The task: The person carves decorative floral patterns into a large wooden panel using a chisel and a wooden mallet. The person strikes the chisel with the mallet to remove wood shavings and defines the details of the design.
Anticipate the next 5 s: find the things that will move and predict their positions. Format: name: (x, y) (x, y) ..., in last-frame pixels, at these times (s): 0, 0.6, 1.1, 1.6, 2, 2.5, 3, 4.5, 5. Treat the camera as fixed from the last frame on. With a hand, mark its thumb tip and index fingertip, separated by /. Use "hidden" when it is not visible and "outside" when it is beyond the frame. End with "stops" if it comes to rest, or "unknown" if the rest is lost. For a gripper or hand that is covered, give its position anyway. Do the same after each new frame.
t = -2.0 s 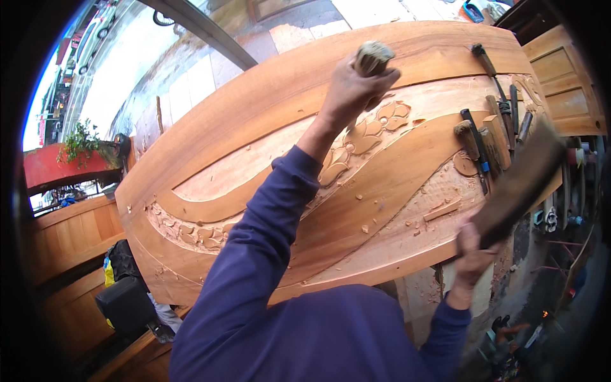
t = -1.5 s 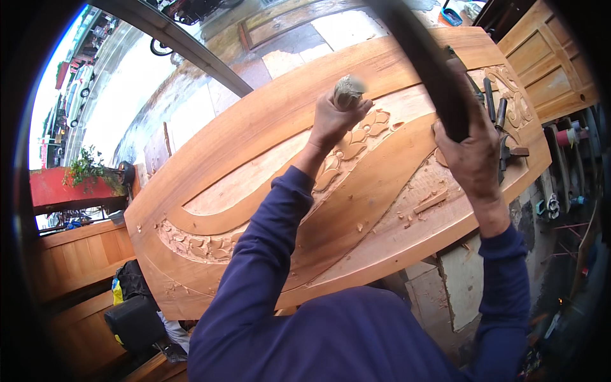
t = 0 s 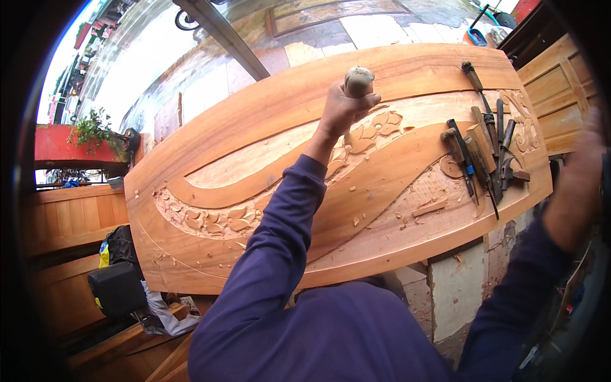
dark wooden block mallet: hidden (445, 108) (507, 227) (503, 222) (502, 219) (501, 217) (500, 219) (501, 215) (441, 96)
wide chisel with hooked wooden handle: (354, 100) (360, 107) (408, 161) (432, 155) stops
narrow gouge with worn wooden handle: (457, 160) (457, 160) (457, 160) (461, 160) (465, 160) (331, 135) (324, 127) (331, 109) (341, 108)
left hand: (376, 99)/(366, 100) (380, 108)/(369, 109) (426, 143)/(404, 129) (449, 142)/(456, 132) (456, 151)/(453, 146) (350, 125)/(324, 117) (313, 104)/(299, 96) (340, 80)/(337, 94) (357, 91)/(354, 99)
right hand: (505, 92)/(531, 51) (463, 165)/(476, 123) (469, 235)/(489, 229) (468, 232)/(479, 226) (469, 231)/(484, 221) (472, 230)/(477, 223) (473, 232)/(479, 224) (472, 229)/(485, 218) (439, 123)/(425, 86)

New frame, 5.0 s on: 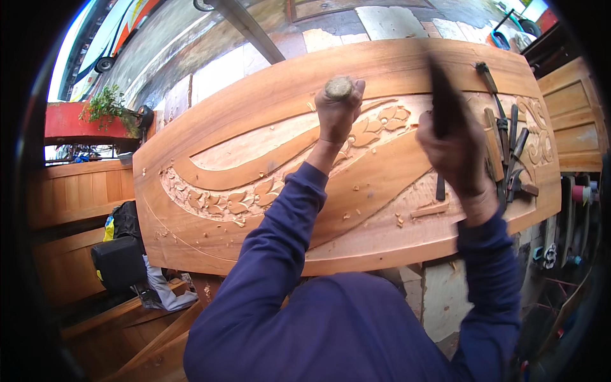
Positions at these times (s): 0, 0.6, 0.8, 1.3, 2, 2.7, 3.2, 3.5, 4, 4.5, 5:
dark wooden block mallet: (446, 95) (464, 85) (535, 80) (373, 100) (537, 101) (456, 192) (459, 206) (461, 205) (456, 118) (433, 115) (548, 144)
narrow gouge with worn wooden handle: (341, 100) (348, 100) (336, 102) (341, 106) (346, 111) (351, 109) (359, 109) (357, 109) (352, 112) (332, 113) (349, 104)
left hand: (360, 83)/(357, 91) (374, 86)/(361, 93) (361, 87)/(352, 94) (368, 102)/(363, 103) (373, 99)/(361, 107) (364, 78)/(371, 81) (377, 83)/(382, 95) (381, 89)/(379, 99) (377, 104)/(374, 108) (350, 87)/(343, 102) (381, 98)/(381, 100)
right hand: (443, 123)/(428, 83) (459, 145)/(489, 97) (495, 123)/(521, 95) (427, 146)/(409, 102) (459, 120)/(474, 91) (427, 242)/(459, 210) (423, 254)/(461, 226) (423, 253)/(461, 227) (449, 146)/(453, 99) (443, 178)/(459, 129) (506, 148)/(528, 129)

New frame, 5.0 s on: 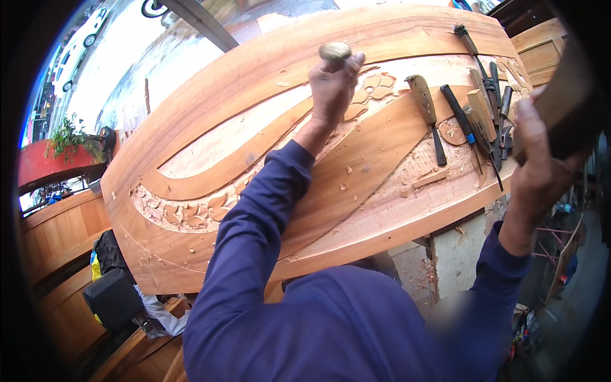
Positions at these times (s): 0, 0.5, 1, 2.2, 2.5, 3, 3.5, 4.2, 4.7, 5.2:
dark wooden block mallet: (563, 105) (410, 51) (467, 253) (501, 239) (501, 241) (508, 228) (505, 180) (505, 144) (501, 135) (504, 125)
wide chisel with hooked wooden handle: (430, 118) (430, 118) (430, 118) (430, 118) (430, 118) (430, 118) (420, 118) (427, 102) (422, 86) (414, 75)
narrow gouge with worn wooden handle: (334, 74) (357, 86) (263, 127) (438, 110) (434, 97) (443, 72) (451, 75) (451, 75) (451, 75) hidden
black chisel with blue tape: (462, 124) (462, 124) (462, 124) (476, 135) (468, 114) (465, 78) stops
long chisel with brown wooden handle: (484, 145) (484, 145) (484, 145) (484, 145) (480, 131) (481, 109) (480, 90) stops
chisel with pale square wooden handle: (482, 117) (482, 117) (482, 117) (482, 117) (483, 111) (485, 86) stops
left hand: (369, 65)/(368, 68) (380, 77)/(376, 77) (281, 98)/(280, 99) (477, 123)/(448, 88) (474, 111)/(459, 86) (494, 95)/(470, 63) (426, 108)/(411, 69) (466, 93)/(457, 66) (461, 82)/(448, 61) (456, 59)/(433, 45)
right hand: (525, 108)/(543, 90) (447, 133)/(433, 72) (426, 273)/(459, 264) (472, 268)/(494, 252) (474, 265)/(492, 252) (479, 250)/(498, 238) (480, 213)/(499, 194) (485, 182)/(496, 164) (483, 175)/(494, 154) (488, 163)/(501, 141)

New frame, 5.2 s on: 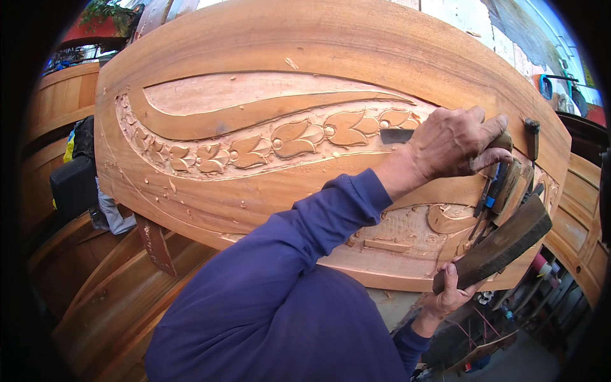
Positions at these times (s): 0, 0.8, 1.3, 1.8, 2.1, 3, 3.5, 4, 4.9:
dark wooden block mallet: (496, 246) (510, 239) (515, 158) (538, 168) (535, 155) (544, 131) (556, 120) (520, 79) (497, 265)
wide chisel with hooked wooden handle: (447, 139) (443, 128) (442, 129) (440, 126) (436, 124) (435, 114) (427, 105) (413, 91) (409, 203)
left hand: (504, 160)/(493, 124) (500, 155)/(488, 115) (484, 145)/(479, 121) (483, 140)/(477, 116) (482, 135)/(474, 113) (474, 122)/(471, 91) (468, 109)/(459, 78) (451, 83)/(437, 56) (438, 225)/(438, 215)
right hand: (452, 267)/(482, 254) (467, 259)/(496, 246) (485, 201)/(517, 183) (492, 191)/(525, 177) (490, 186)/(523, 163) (503, 168)/(529, 145) (518, 158)/(544, 136) (505, 143)/(533, 101) (444, 270)/(468, 259)

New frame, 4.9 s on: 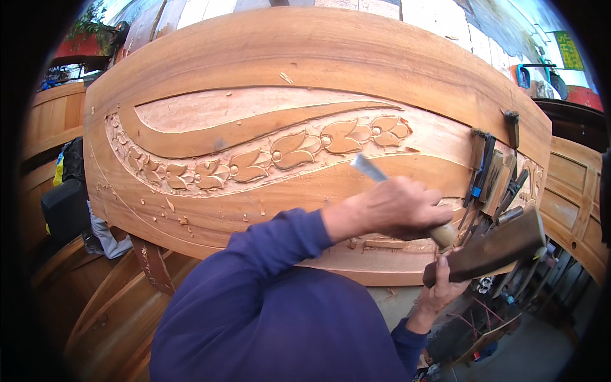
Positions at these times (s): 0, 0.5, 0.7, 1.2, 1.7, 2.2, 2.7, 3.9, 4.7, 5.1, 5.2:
dark wooden block mallet: (492, 248) (485, 266) (489, 260) (485, 224) (490, 205) (481, 182) (480, 186) (486, 210) (504, 179) (507, 169) (487, 160)
wide chisel with hooked wooden handle: (405, 201) (423, 164) (423, 162) (425, 159) (421, 152) (421, 150) (418, 151) (416, 188) (424, 143) (423, 140) (420, 139)
left hand: (433, 217)/(433, 208) (455, 178)/(451, 172) (452, 175)/(450, 169) (455, 168)/(451, 166) (452, 160)/(447, 159) (450, 156)/(445, 154) (451, 161)/(440, 156) (450, 188)/(440, 189) (457, 145)/(456, 138) (459, 139)/(451, 137) (457, 138)/(448, 136)
right hand: (443, 259)/(464, 247) (442, 279)/(462, 272) (445, 273)/(465, 266) (439, 235)/(469, 225) (450, 222)/(482, 212) (446, 215)/(476, 202) (444, 216)/(480, 204) (438, 230)/(471, 222) (463, 205)/(496, 191) (457, 202)/(492, 180) (457, 202)/(494, 179)

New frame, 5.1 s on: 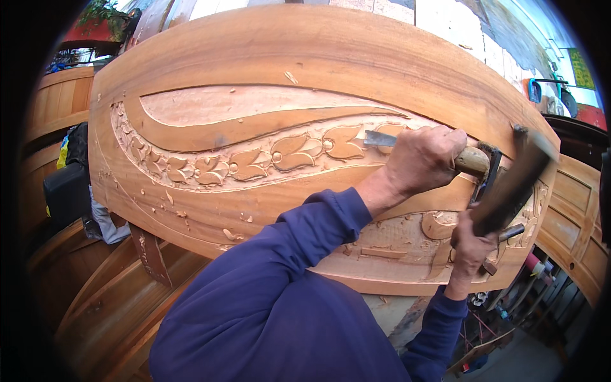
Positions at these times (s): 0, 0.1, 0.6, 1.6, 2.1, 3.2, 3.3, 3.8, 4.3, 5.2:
dark wooden block mallet: (511, 186) (492, 175) (485, 191) (496, 237) (510, 225) (456, 245) (465, 242) (526, 224) (518, 164) (530, 143)
wide chisel with hooked wooden handle: (427, 151) (424, 149) (419, 156) (423, 180) (423, 159) (384, 193) (368, 189) (433, 151) (428, 141) (422, 134)
left hand: (464, 152)/(456, 150) (463, 152)/(453, 148) (453, 167)/(438, 160) (450, 186)/(442, 185) (455, 166)/(442, 161) (399, 216)/(393, 204) (392, 214)/(384, 204) (474, 176)/(465, 140) (471, 161)/(457, 130) (467, 151)/(452, 111)
right hand: (458, 215)/(495, 196) (457, 215)/(497, 194) (446, 222)/(476, 211) (444, 247)/(470, 241) (458, 237)/(489, 227) (415, 250)/(441, 245) (423, 252)/(448, 249) (491, 230)/(523, 223) (477, 198)/(511, 179) (485, 180)/(518, 156)

